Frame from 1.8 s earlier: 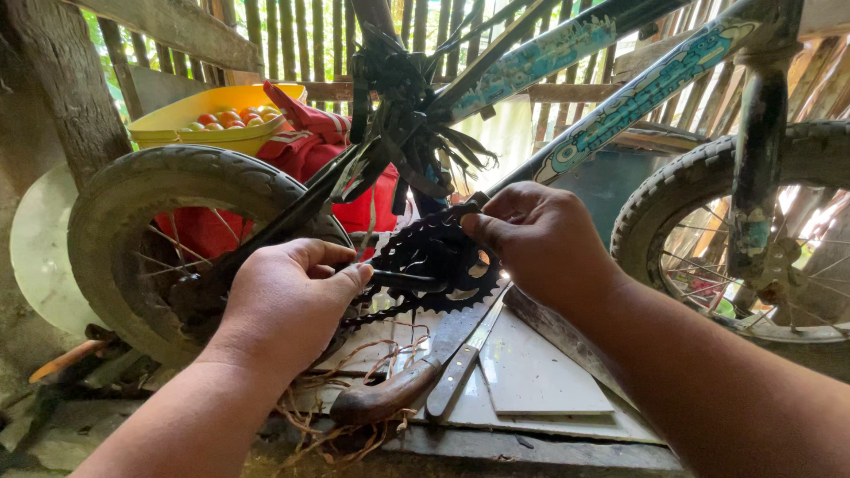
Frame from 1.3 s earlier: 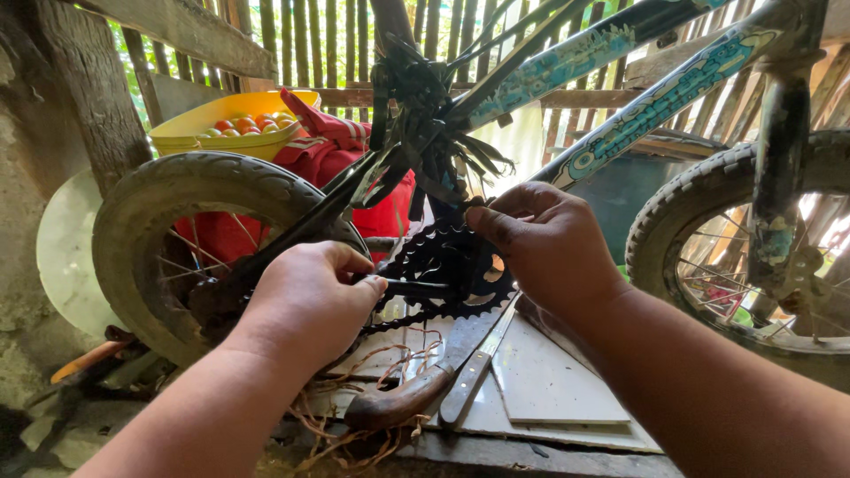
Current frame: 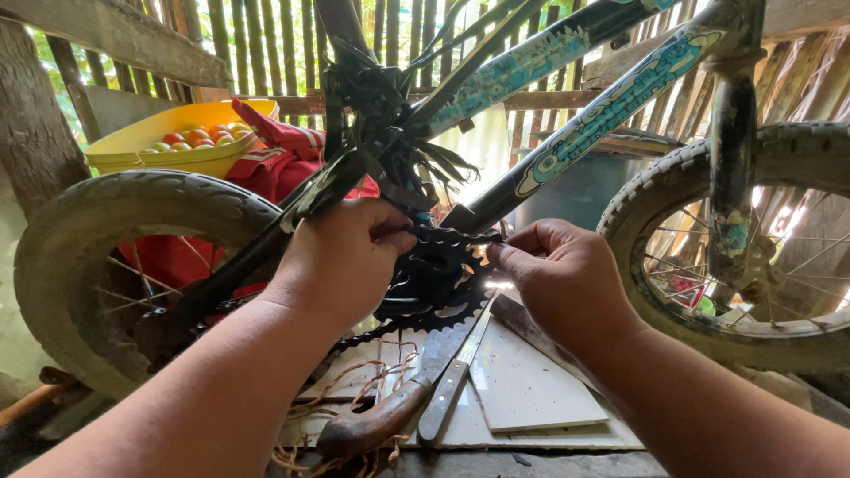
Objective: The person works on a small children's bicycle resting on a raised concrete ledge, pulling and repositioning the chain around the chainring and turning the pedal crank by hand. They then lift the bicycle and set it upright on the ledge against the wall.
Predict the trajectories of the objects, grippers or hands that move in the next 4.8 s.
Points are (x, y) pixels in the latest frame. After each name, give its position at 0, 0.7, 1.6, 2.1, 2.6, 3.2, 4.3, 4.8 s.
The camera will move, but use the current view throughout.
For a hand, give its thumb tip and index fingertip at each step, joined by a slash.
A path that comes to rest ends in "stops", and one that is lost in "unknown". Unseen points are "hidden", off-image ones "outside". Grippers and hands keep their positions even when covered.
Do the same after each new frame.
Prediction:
black bicycle chain: (432, 235) (425, 240) (383, 251) (374, 255) (371, 259) stops
left hand: (410, 240)/(401, 227) (408, 251)/(401, 239) (371, 312)/(383, 287) (360, 317)/(363, 295) (364, 323)/(367, 305) stops
right hand: (495, 250)/(499, 255) (491, 275)/(490, 275) (477, 284)/(489, 280) (489, 279)/(489, 276) (469, 295)/(493, 274) (497, 288)/(501, 278) (488, 302)/(491, 298) (477, 311)/(486, 308)

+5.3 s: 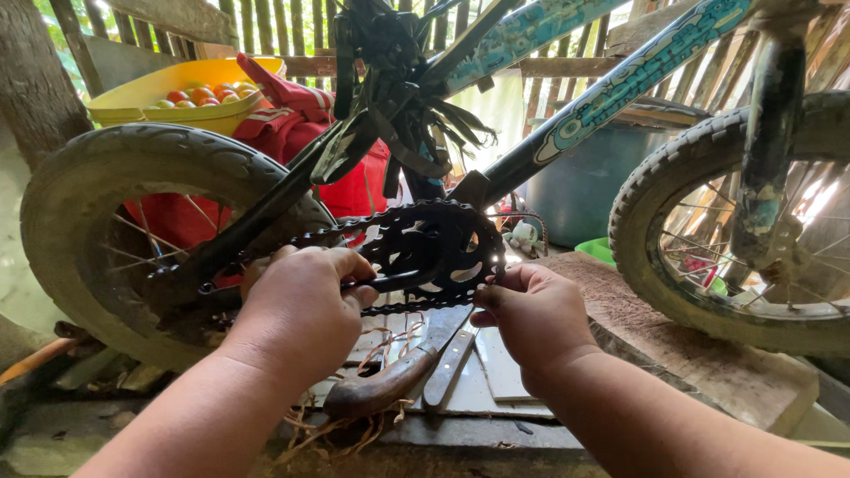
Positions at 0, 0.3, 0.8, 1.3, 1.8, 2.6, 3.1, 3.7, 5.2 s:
left hand: (370, 295)/(369, 273) (372, 293)/(368, 271) (373, 294)/(372, 270) (364, 296)/(365, 274) (374, 296)/(368, 274) (372, 297)/(369, 274) (376, 298)/(374, 278) (366, 300)/(365, 285) (313, 239)/(257, 174)
right hand: (478, 287)/(479, 287) (484, 285)/(494, 278) (466, 291)/(486, 280) (466, 297)/(464, 299) (460, 294)/(457, 293) (447, 307)/(443, 303) (444, 310)/(442, 296) (473, 292)/(476, 269) (438, 215)/(469, 191)

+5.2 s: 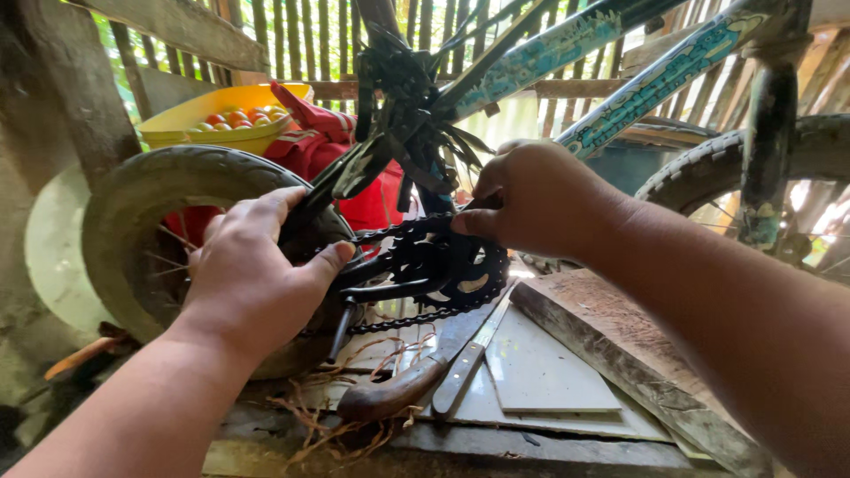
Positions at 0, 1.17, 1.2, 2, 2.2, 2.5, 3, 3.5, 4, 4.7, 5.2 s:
black bicycle chain: (385, 234) (431, 217) (432, 216) (425, 215) (428, 218) (422, 222) (407, 232) (401, 229) (399, 220) (402, 226) (403, 231)
left hand: (344, 248)/(298, 191) (427, 258)/(412, 211) (426, 257)/(411, 213) (416, 256)/(407, 213) (416, 259)/(410, 218) (416, 256)/(406, 218) (394, 245)/(398, 232) (388, 242)/(388, 230) (400, 226)/(397, 216) (401, 235)/(402, 223) (403, 234)/(403, 212)
right hand: (456, 229)/(484, 207) (451, 229)/(468, 198) (450, 229)/(466, 198) (444, 225)/(471, 198) (442, 227)/(467, 197) (447, 230)/(473, 205) (454, 232)/(481, 213) (497, 241)/(480, 201) (502, 240)/(477, 198) (496, 242)/(487, 213) (493, 245)/(487, 214)

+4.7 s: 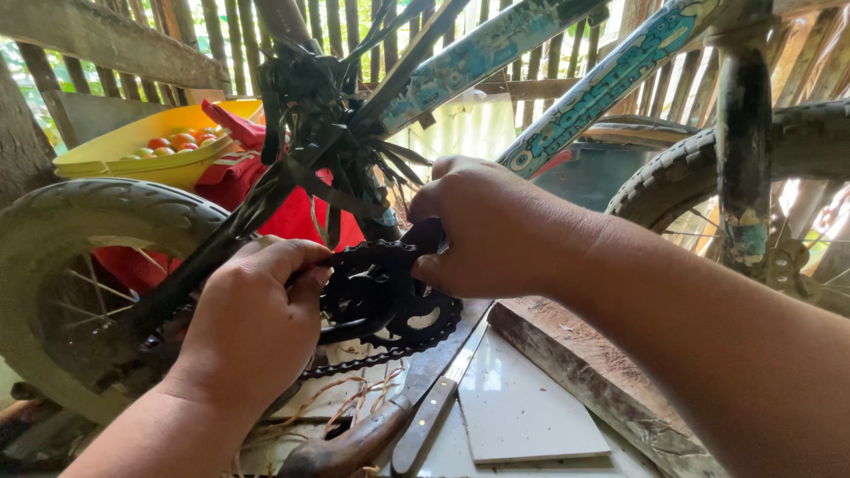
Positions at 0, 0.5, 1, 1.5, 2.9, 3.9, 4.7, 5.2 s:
black bicycle chain: (335, 256) (333, 262) (322, 274) stops
left hand: (320, 272)/(322, 257) (316, 272)/(316, 247) (237, 243)/(206, 261) (234, 237)/(233, 221) (238, 241)/(231, 233) stops
right hand: (425, 275)/(417, 240) (422, 278)/(416, 242) (402, 271)/(423, 239) (413, 226)/(415, 230) (426, 211)/(432, 235) (427, 213)/(426, 239) (458, 247)/(464, 259) (434, 281)/(433, 277)

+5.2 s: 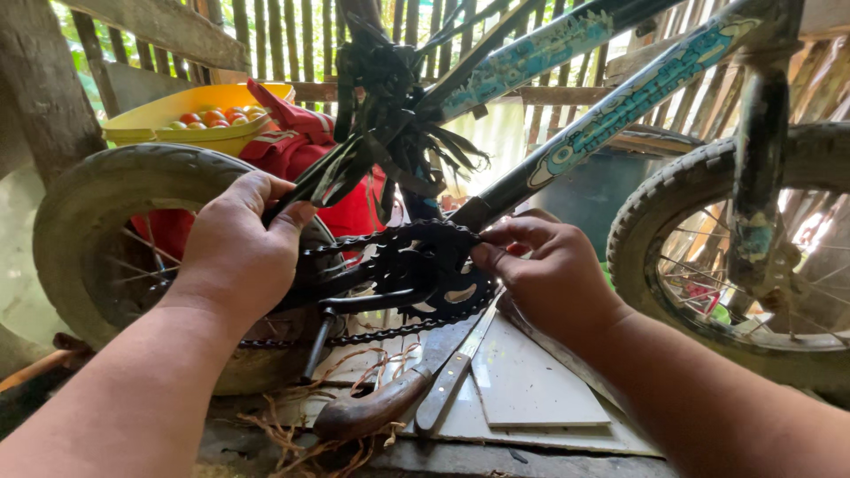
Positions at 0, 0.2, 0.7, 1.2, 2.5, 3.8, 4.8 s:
left hand: (306, 206)/(296, 200) (308, 207)/(300, 201) (179, 249)/(175, 239) (141, 329)/(175, 278) (277, 323)/(268, 274) (288, 311)/(290, 320) (338, 246)/(339, 238)
right hand: (478, 252)/(474, 249) (476, 254)/(473, 247) (475, 256)/(474, 252) (477, 255)/(471, 249) (475, 254)/(469, 248) (483, 265)/(481, 263) (479, 271)/(476, 271)

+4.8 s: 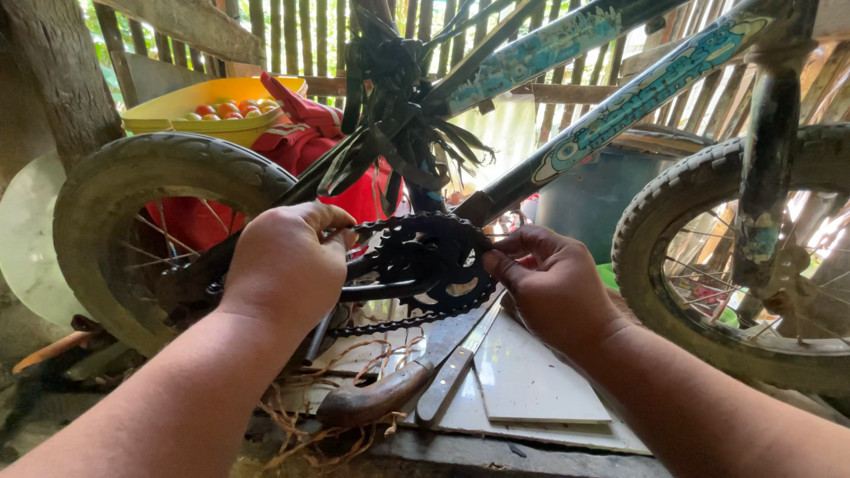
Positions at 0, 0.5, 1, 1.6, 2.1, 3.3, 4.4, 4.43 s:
left hand: (348, 233)/(350, 225) (339, 264)/(325, 244) (385, 287)/(358, 263) (375, 314)/(378, 247) (385, 335)/(380, 308) (396, 363)/(387, 333) (333, 285)/(322, 233) (336, 286)/(323, 231)
right hand: (487, 262)/(485, 262) (484, 299)/(483, 290) (484, 300)/(482, 294) (490, 287)/(495, 278) (493, 266)/(492, 262) (485, 251)/(480, 237) (478, 243)/(482, 233) (479, 244)/(482, 235)

